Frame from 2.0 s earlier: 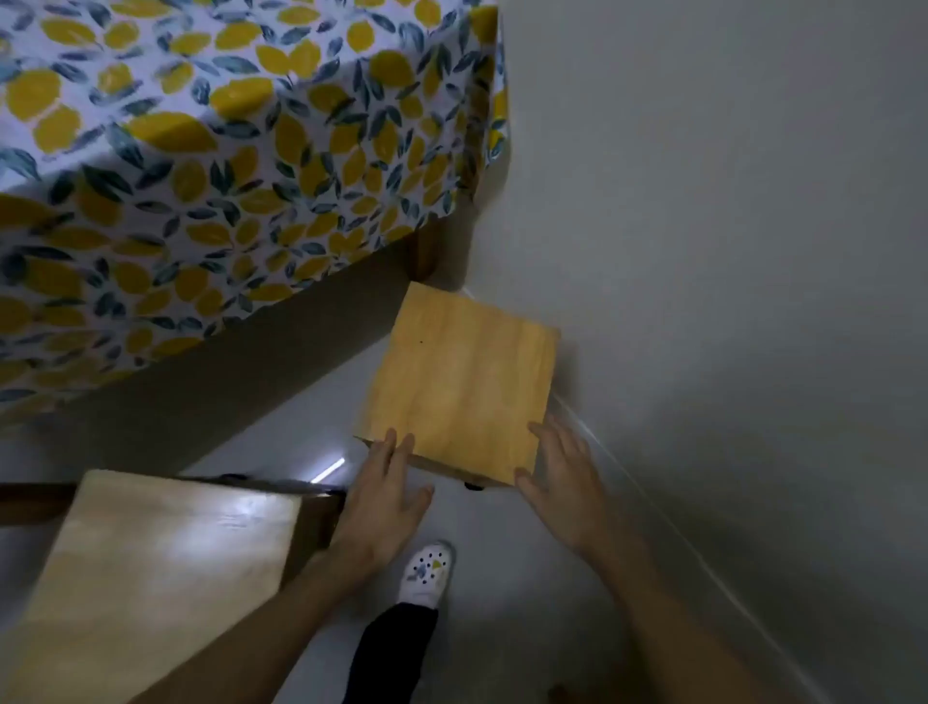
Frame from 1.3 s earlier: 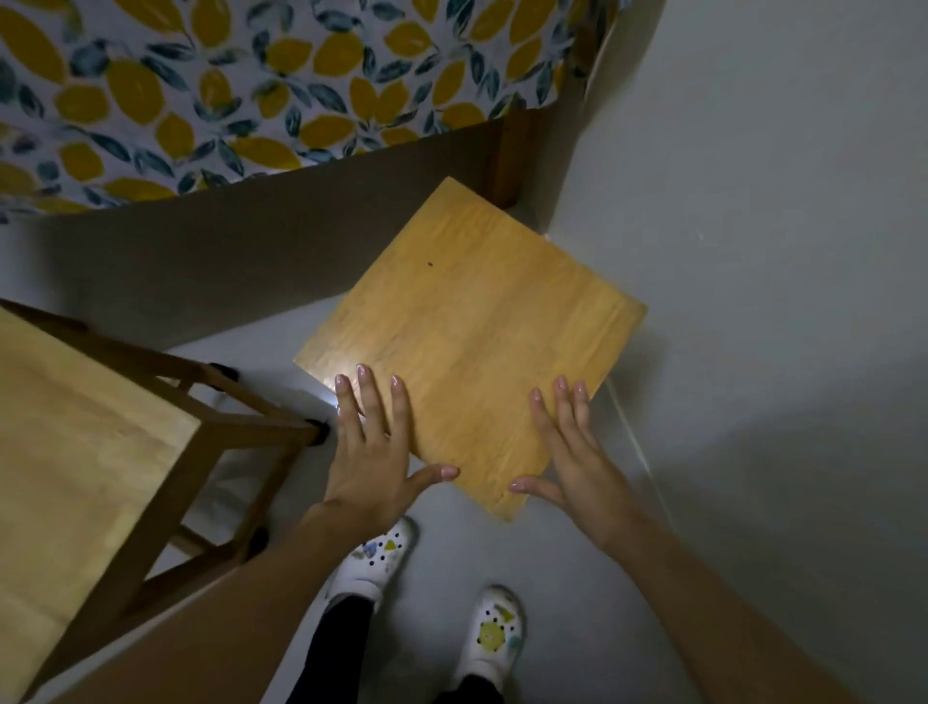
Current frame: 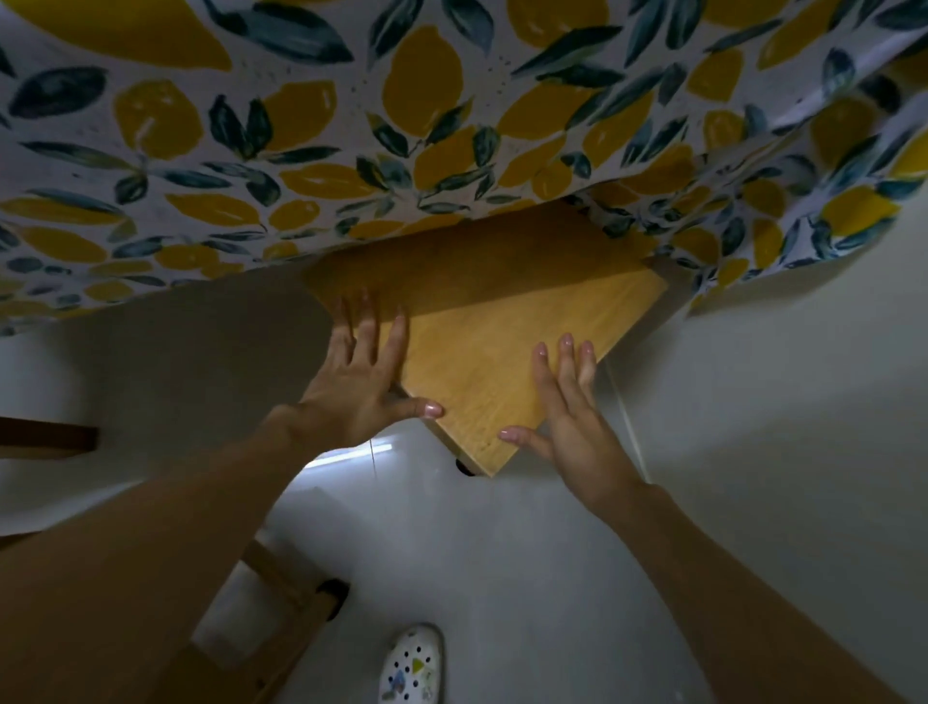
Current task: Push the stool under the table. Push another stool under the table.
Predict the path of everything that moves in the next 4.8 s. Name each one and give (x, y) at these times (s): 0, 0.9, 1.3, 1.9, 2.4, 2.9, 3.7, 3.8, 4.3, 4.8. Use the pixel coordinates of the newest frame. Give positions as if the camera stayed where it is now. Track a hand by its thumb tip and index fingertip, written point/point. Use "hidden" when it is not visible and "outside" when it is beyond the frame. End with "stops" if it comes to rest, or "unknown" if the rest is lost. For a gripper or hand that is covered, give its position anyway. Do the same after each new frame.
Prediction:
square wooden stool: (239, 639) (239, 639) outside outside outside outside hidden hidden hidden hidden
left hand: (443, 409)/(403, 305) (256, 578)/(203, 508) outside outside outside outside unknown
right hand: (496, 421)/(531, 355) (361, 578)/(405, 467) outside outside outside outside unknown

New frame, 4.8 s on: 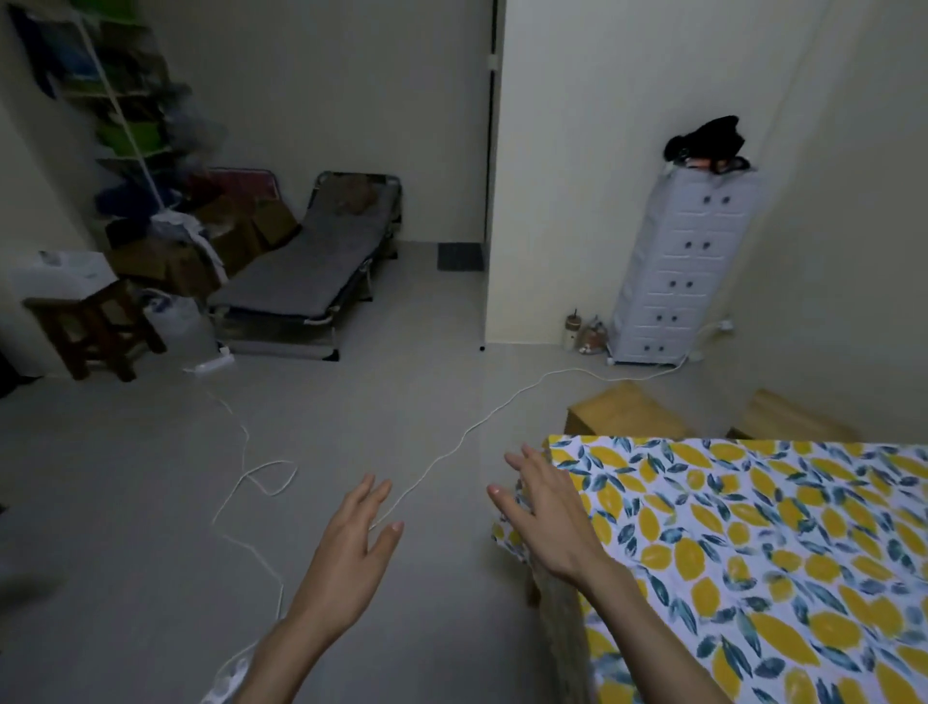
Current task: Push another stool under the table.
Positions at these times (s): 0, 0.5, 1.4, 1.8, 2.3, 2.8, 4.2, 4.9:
square wooden stool: (790, 421) (790, 421) (790, 421) (790, 421) (790, 421) (793, 423) (859, 505) (850, 503)
left hand: (396, 520)/(389, 476) (458, 323)/(460, 309) (619, 245)/(629, 238) (684, 241)/(702, 234) (753, 304)/(776, 304) (769, 384)/(786, 395) (819, 458)/(845, 464) (694, 394)/(711, 409)
right hand: (494, 483)/(506, 451) (520, 328)/(538, 323) (657, 259)/(681, 265) (709, 264)/(733, 272) (756, 332)/(772, 347) (761, 392)/(770, 415) (824, 476)/(851, 500) (679, 404)/(679, 421)

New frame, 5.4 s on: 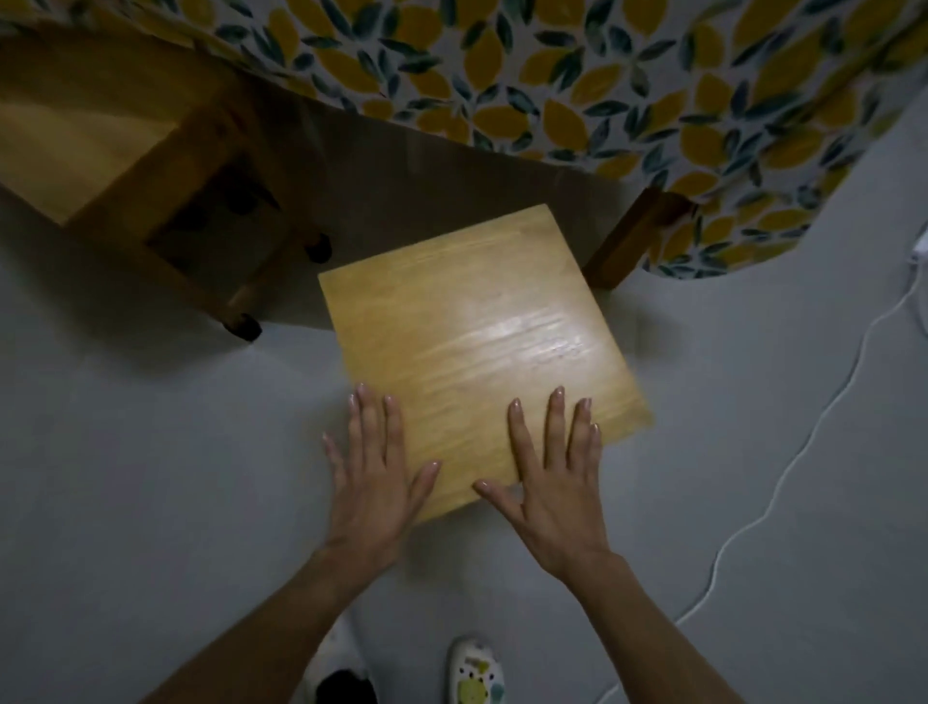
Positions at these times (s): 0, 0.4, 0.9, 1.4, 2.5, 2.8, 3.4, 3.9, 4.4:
square wooden stool: (109, 138) (109, 138) (109, 138) (109, 138) (112, 117) (124, 126) (111, 146) (108, 129) (110, 107)
square wooden stool: (478, 356) (487, 305) (481, 157) (483, 146) (207, 103) stops
left hand: (434, 453)/(386, 397) (451, 393)/(403, 345) (449, 209)/(405, 167) (451, 176)/(413, 144) outside outside (2, 209)/outside (10, 183)/(1, 119) (24, 131)/(19, 69)
right hand: (480, 474)/(520, 402) (493, 406)/(525, 341) (486, 225)/(516, 176) (486, 186)/(515, 150) outside/(53, 129) (7, 188)/(63, 136) (63, 231)/(90, 168) (36, 195)/(89, 137) (39, 137)/(100, 94)

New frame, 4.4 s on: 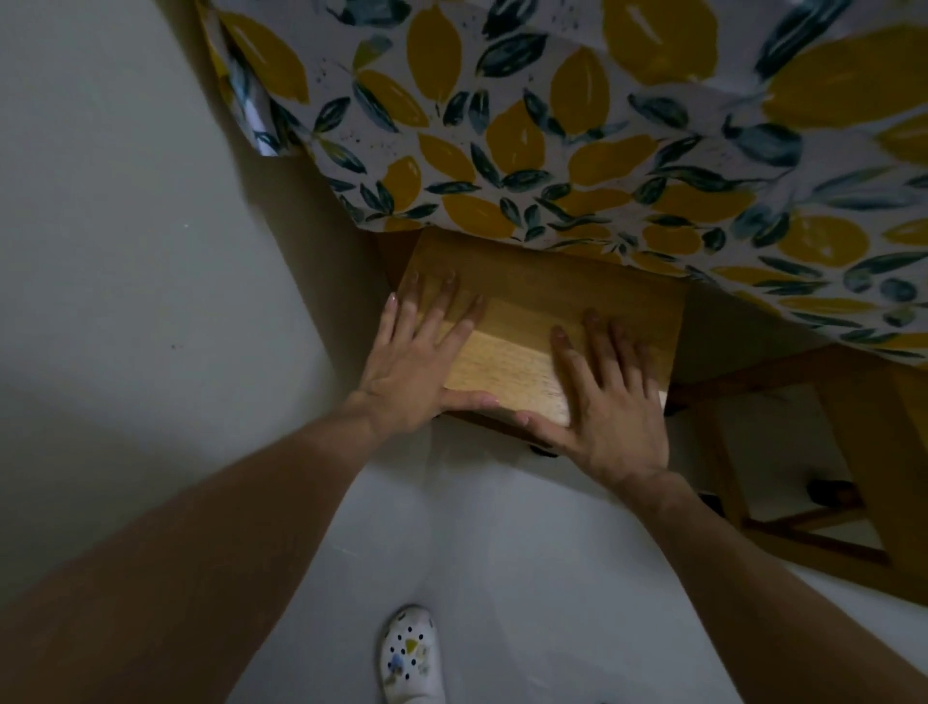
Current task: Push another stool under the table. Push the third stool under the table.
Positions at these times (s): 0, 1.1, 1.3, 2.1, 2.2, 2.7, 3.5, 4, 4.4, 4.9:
square wooden stool: (536, 322) (596, 375) stops
square wooden stool: (863, 464) outside outside outside outside outside outside outside outside outside
left hand: (498, 395)/(477, 293) outside outside outside outside outside outside outside outside outside
right hand: (519, 410)/(560, 332) outside outside outside outside outside outside outside outside outside

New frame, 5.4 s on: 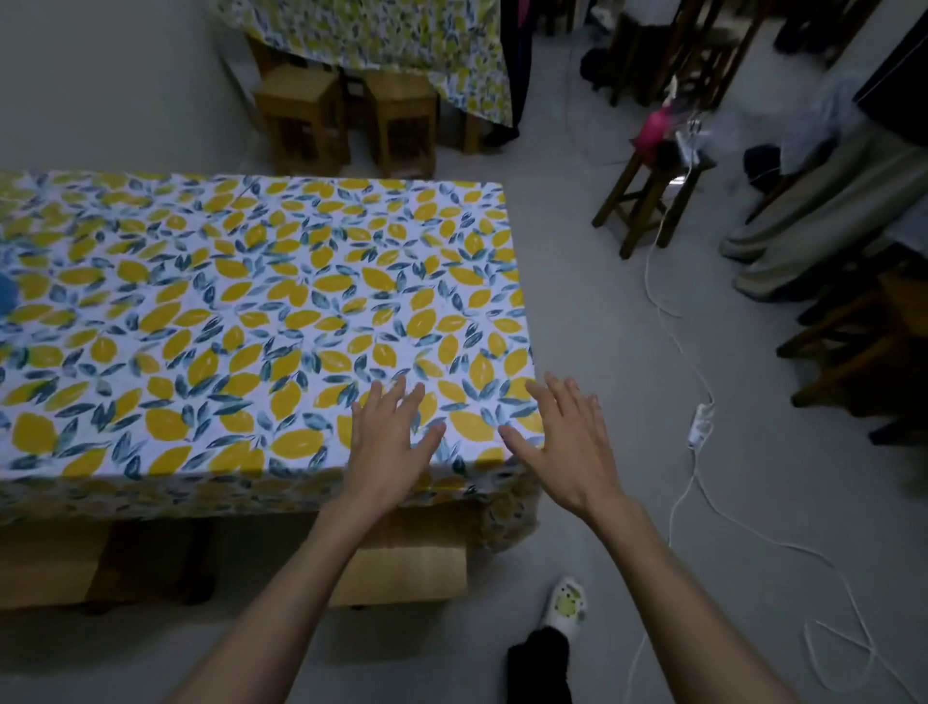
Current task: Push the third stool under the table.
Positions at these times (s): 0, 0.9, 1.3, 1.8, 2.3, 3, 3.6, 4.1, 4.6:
left hand: (443, 418)/(422, 378) (542, 136)/(516, 126) (493, 64)/(466, 65) (425, 22)/(399, 22) (314, 7)/(288, 7) (242, 62)/(228, 72) (231, 215)/(218, 233) (233, 238)/(219, 252) (231, 212)/(225, 226)
right hand: (503, 423)/(528, 378) (574, 113)/(568, 91) (513, 51)/(504, 32) (431, 4)/outside outside (196, 37)/(164, 41) (223, 208)/(200, 226) (234, 241)/(202, 249) (223, 220)/(201, 235)

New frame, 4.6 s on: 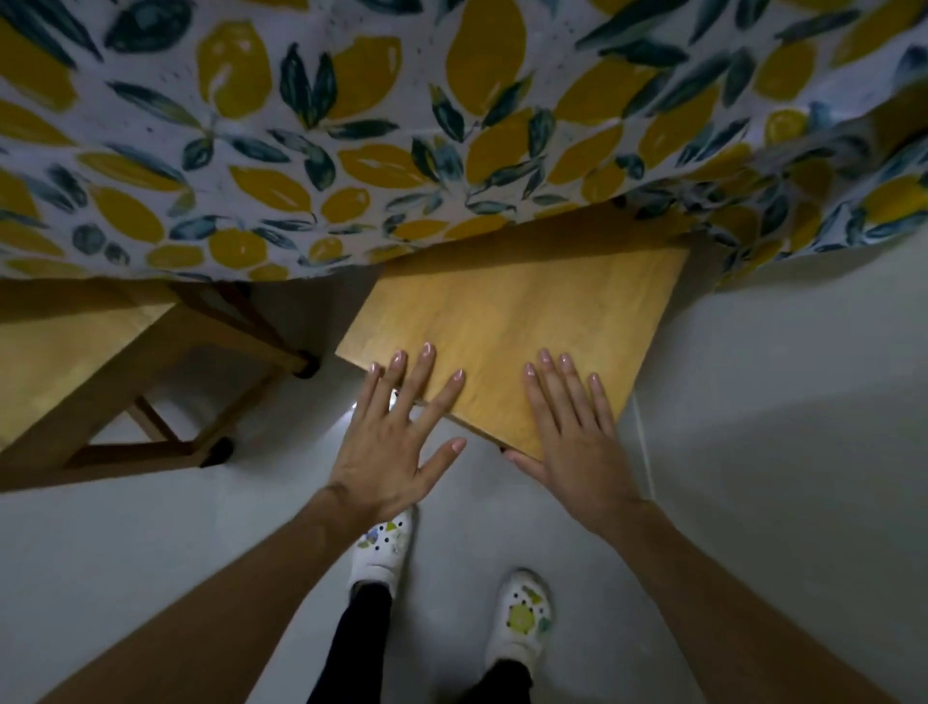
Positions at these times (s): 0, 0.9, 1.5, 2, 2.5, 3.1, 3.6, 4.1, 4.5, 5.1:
square wooden stool: (515, 312) (551, 316) (559, 258) (555, 252) (587, 292) stops
square wooden stool: (80, 363) (80, 363) (80, 363) (80, 363) (80, 363) (56, 321) (63, 327) (74, 344) (54, 328) (8, 314)
left hand: (461, 437)/(457, 371) (534, 444)/(499, 373) (544, 347)/(514, 284) (529, 323)/(504, 257) (418, 323)/(413, 271) outside outside outside outside outside
right hand: (507, 445)/(537, 369) (575, 438)/(587, 344) (582, 345)/(592, 257) (567, 324)/(580, 245) (471, 342)/(518, 260) outside outside (48, 498)/(12, 393) outside/(1, 370) outside

